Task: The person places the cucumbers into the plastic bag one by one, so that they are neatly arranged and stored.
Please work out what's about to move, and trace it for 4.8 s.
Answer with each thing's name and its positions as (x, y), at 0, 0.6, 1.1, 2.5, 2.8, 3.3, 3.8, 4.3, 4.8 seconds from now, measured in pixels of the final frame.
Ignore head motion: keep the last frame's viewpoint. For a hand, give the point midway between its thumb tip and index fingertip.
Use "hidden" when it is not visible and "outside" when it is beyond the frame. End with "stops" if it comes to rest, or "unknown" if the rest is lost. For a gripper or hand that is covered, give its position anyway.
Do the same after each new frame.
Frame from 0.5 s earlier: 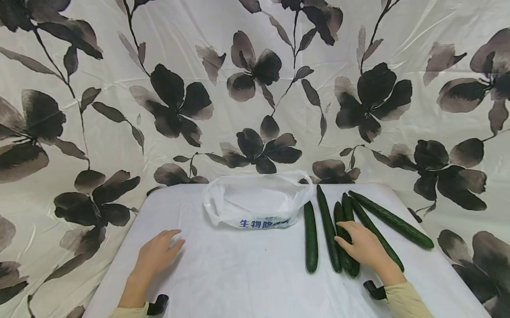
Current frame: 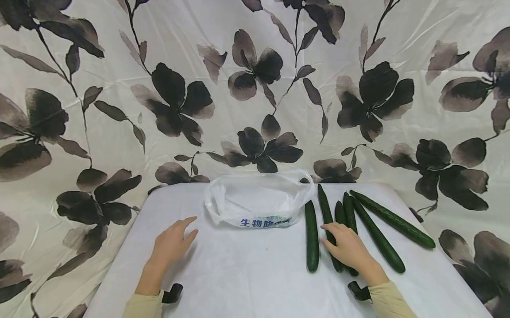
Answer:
straight green cucumber: (312, 236) (312, 236) (312, 236) (312, 236) (311, 235) (303, 245) (296, 247) (290, 253) (281, 248)
left hand: (190, 223) (200, 207) (210, 197) (215, 189) (214, 190) (213, 194) stops
right hand: (312, 232) (299, 234) (294, 232) (298, 232) (299, 232) (291, 241) (283, 254) (280, 252) (270, 246)

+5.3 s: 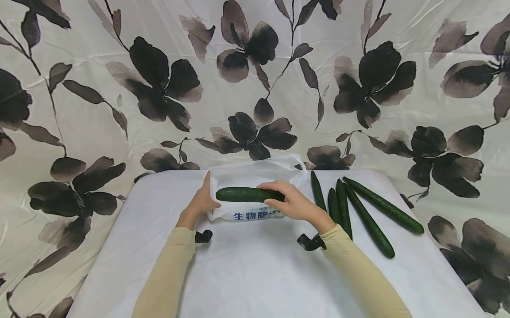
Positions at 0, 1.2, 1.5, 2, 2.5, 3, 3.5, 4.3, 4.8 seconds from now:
straight green cucumber: (261, 195) (239, 171) (243, 172) (253, 177) (255, 182) stops
right hand: (254, 195) (227, 171) (232, 173) (240, 176) (240, 181) (242, 182) (250, 182) (250, 179) (252, 177)

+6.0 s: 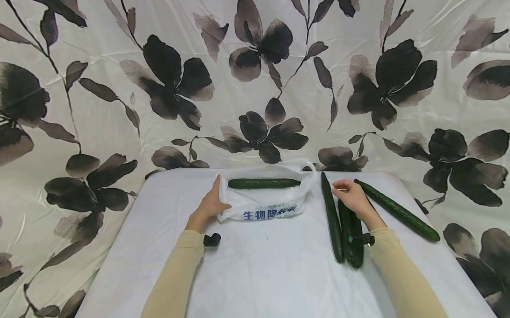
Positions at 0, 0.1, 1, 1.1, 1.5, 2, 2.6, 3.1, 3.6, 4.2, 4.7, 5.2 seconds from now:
long slender green cucumber: (332, 217) (332, 217) (331, 217) (327, 218) (318, 217) (312, 215) stops
short green cucumber: (346, 227) (346, 227) (345, 226) (340, 227) (330, 226) (317, 226) (314, 205) (285, 190) (257, 185) (254, 184) (256, 188) (262, 193)
right hand: (324, 186) (326, 190) (328, 215) (324, 215) (319, 214) (309, 223) (306, 206) (282, 191) (255, 186) (248, 182) (250, 188) (255, 192)

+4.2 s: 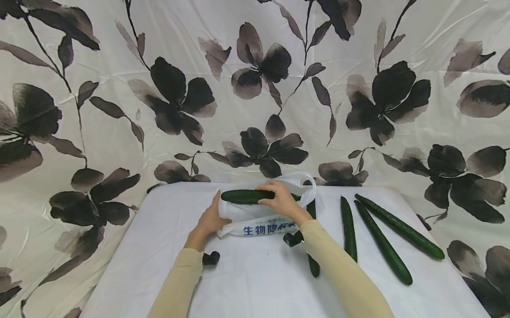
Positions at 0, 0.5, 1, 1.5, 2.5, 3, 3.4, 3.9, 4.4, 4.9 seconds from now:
short green cucumber: (254, 197) (256, 202) (261, 208) (264, 204) (261, 201) (260, 200) (266, 200) stops
right hand: (249, 195) (251, 201) (256, 205) (255, 202) (252, 202) (253, 201) (259, 199) (285, 200) (329, 207) (353, 228)

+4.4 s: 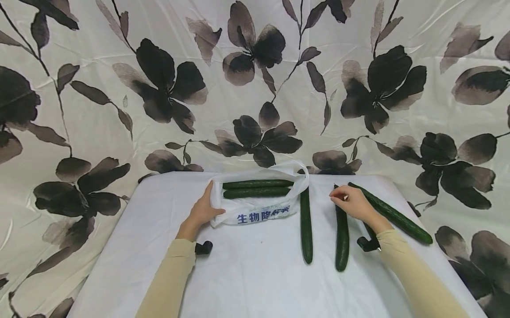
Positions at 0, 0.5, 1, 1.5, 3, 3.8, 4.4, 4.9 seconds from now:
slightly curved green cucumber: (343, 228) (343, 228) (343, 228) (341, 227) (315, 229) (266, 199) (234, 190) (235, 187)
right hand: (322, 196) (346, 217) (342, 231) (332, 233) (303, 227) (258, 201) (228, 191) (227, 187)

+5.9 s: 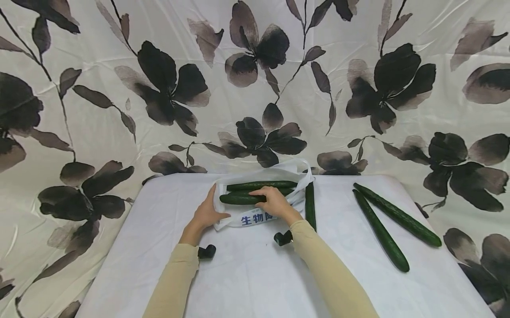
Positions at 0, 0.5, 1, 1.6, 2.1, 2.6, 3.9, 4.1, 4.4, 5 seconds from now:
right hand: (245, 199) (246, 200) (247, 201) (246, 202) (246, 202) (247, 204) (293, 181) (304, 183) (312, 190) (310, 212)

